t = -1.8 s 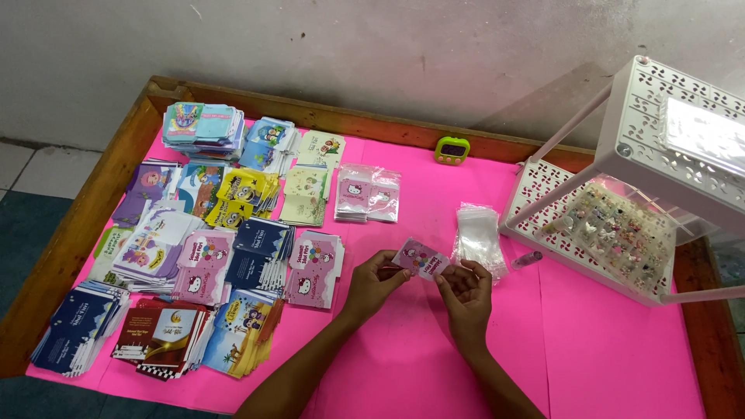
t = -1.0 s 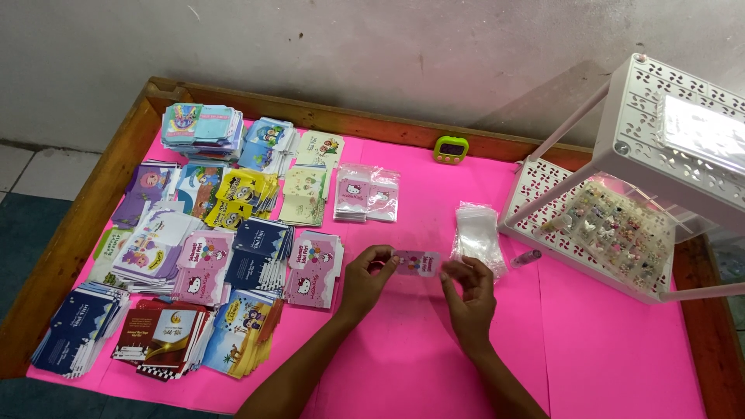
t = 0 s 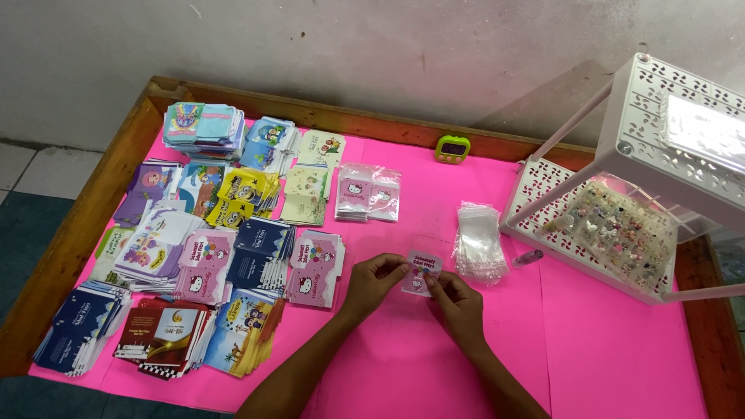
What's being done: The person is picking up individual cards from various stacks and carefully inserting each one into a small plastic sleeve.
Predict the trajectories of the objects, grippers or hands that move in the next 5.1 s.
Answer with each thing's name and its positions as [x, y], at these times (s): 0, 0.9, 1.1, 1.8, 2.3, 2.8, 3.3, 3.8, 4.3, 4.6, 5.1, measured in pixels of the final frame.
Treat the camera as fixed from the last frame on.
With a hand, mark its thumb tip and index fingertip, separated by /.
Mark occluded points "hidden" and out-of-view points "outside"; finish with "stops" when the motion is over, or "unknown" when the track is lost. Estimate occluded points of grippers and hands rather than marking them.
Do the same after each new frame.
pink Hello Kitty card in clear sleeve: [423, 272] [437, 303] [435, 300] [422, 263] [420, 261] [397, 196] [379, 193] stops
left hand: [408, 270]/[408, 265] [426, 297]/[425, 295] [423, 294]/[424, 290] [405, 268]/[406, 262] stops
right hand: [429, 282]/[428, 281] [434, 282]/[436, 284] [442, 274]/[438, 281] [424, 288]/[429, 273] [425, 279]/[424, 281] [397, 218]/[409, 215] [388, 210]/[396, 210] [379, 224]/[388, 199] [385, 222]/[387, 206] [385, 222]/[392, 201] [381, 223]/[403, 190]

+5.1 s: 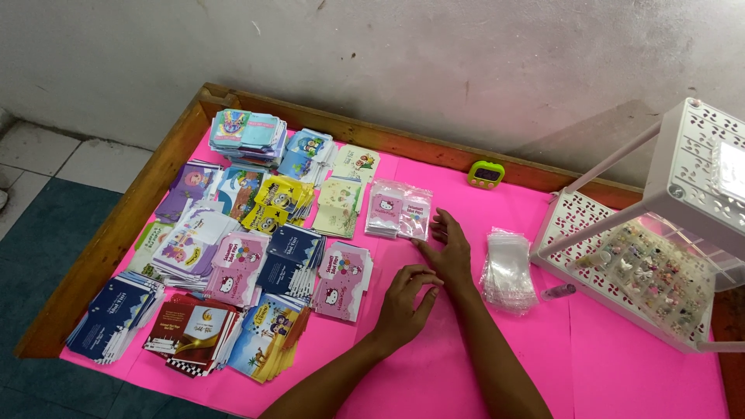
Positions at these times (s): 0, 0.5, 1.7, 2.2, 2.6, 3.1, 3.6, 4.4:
unfolded Hello Kitty card with white back: [341, 280] [341, 280] [341, 280] [341, 280] [341, 280] [341, 280] [340, 268] [424, 304]
left hand: [434, 288]/[439, 281] [435, 288]/[439, 281] [435, 288]/[439, 281] [435, 288]/[438, 281] [435, 289]/[439, 282] [392, 266]/[367, 246] [364, 273]/[354, 268] [412, 274]/[414, 265]
right hand: [414, 241]/[438, 210] [414, 240]/[439, 207] [409, 207]/[408, 192] [412, 207]/[410, 191] [425, 210]/[420, 203] [436, 318]/[436, 325] [432, 319]/[432, 318] [511, 305]/[521, 306]

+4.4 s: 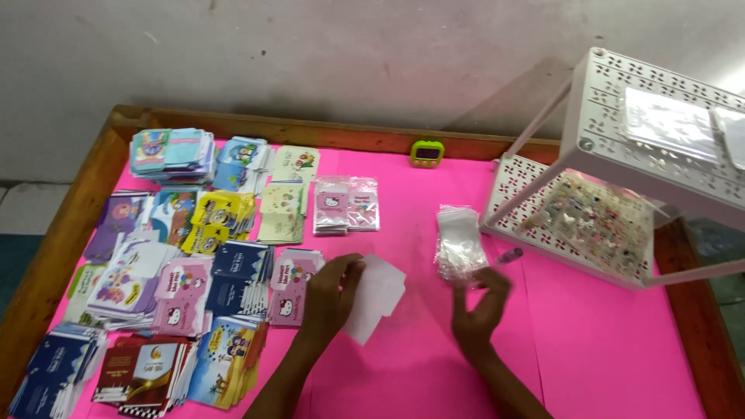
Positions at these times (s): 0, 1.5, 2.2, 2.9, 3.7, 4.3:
unfolded Hello Kitty card with white back: [372, 297] [370, 284] [370, 282] [362, 285] stops
small purple glue tape roller: [511, 255] [427, 300] [426, 295] [412, 284] [401, 275] [410, 322]
left hand: [359, 268]/[361, 259] [380, 302]/[398, 285] [385, 296]/[392, 287] [387, 294]/[388, 288] stops
right hand: [460, 280]/[469, 279] [413, 298]/[417, 290] [411, 297]/[417, 291] [398, 282]/[404, 276] [388, 274]/[394, 268] [398, 323]/[399, 315]

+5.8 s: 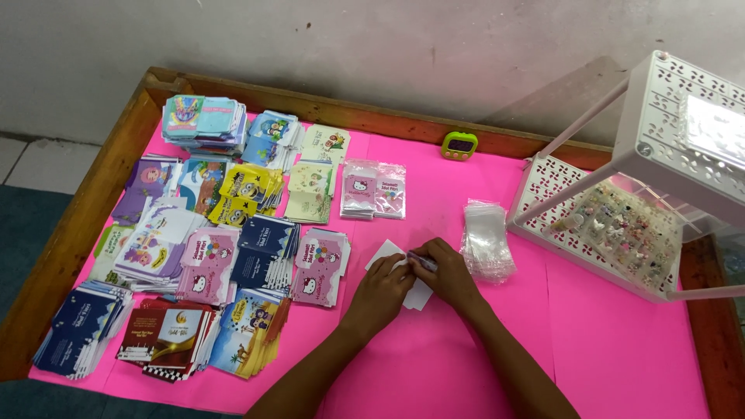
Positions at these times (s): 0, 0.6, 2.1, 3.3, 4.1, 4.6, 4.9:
small purple glue tape roller: [423, 262] [427, 310] [420, 260] [442, 291] [423, 260] [434, 307] [444, 290]
right hand: [412, 261]/[417, 256] [416, 312]/[418, 304] [410, 260]/[416, 254] [425, 292]/[432, 285] [412, 261]/[416, 255] [422, 307]/[425, 302] [429, 295]/[435, 285]

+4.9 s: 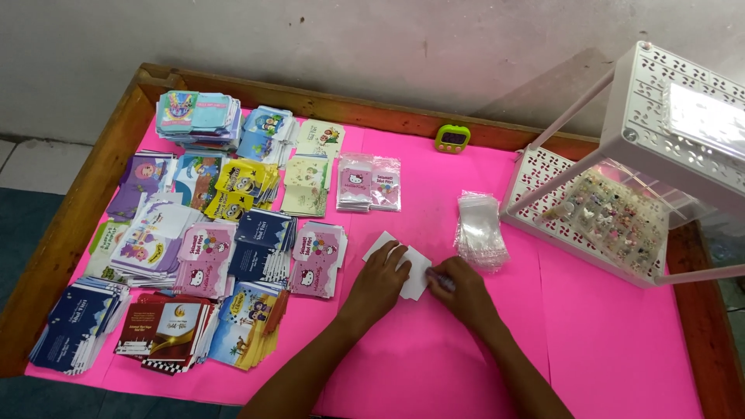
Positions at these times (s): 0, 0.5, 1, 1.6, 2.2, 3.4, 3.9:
small purple glue tape roller: [441, 280] [438, 277] [429, 261] [442, 278] [439, 286] [471, 265] [526, 239]
left hand: [405, 275]/[407, 265] [402, 275]/[408, 269] [401, 273]/[411, 271] [400, 274]/[411, 270] [392, 276]/[408, 269] [403, 277]/[414, 272] [428, 310]/[423, 269]
right hand: [427, 285]/[432, 276] [423, 279]/[429, 272] [417, 261]/[421, 254] [426, 278]/[432, 270] [426, 284]/[431, 281] [457, 260]/[468, 248] [525, 241]/[536, 232]

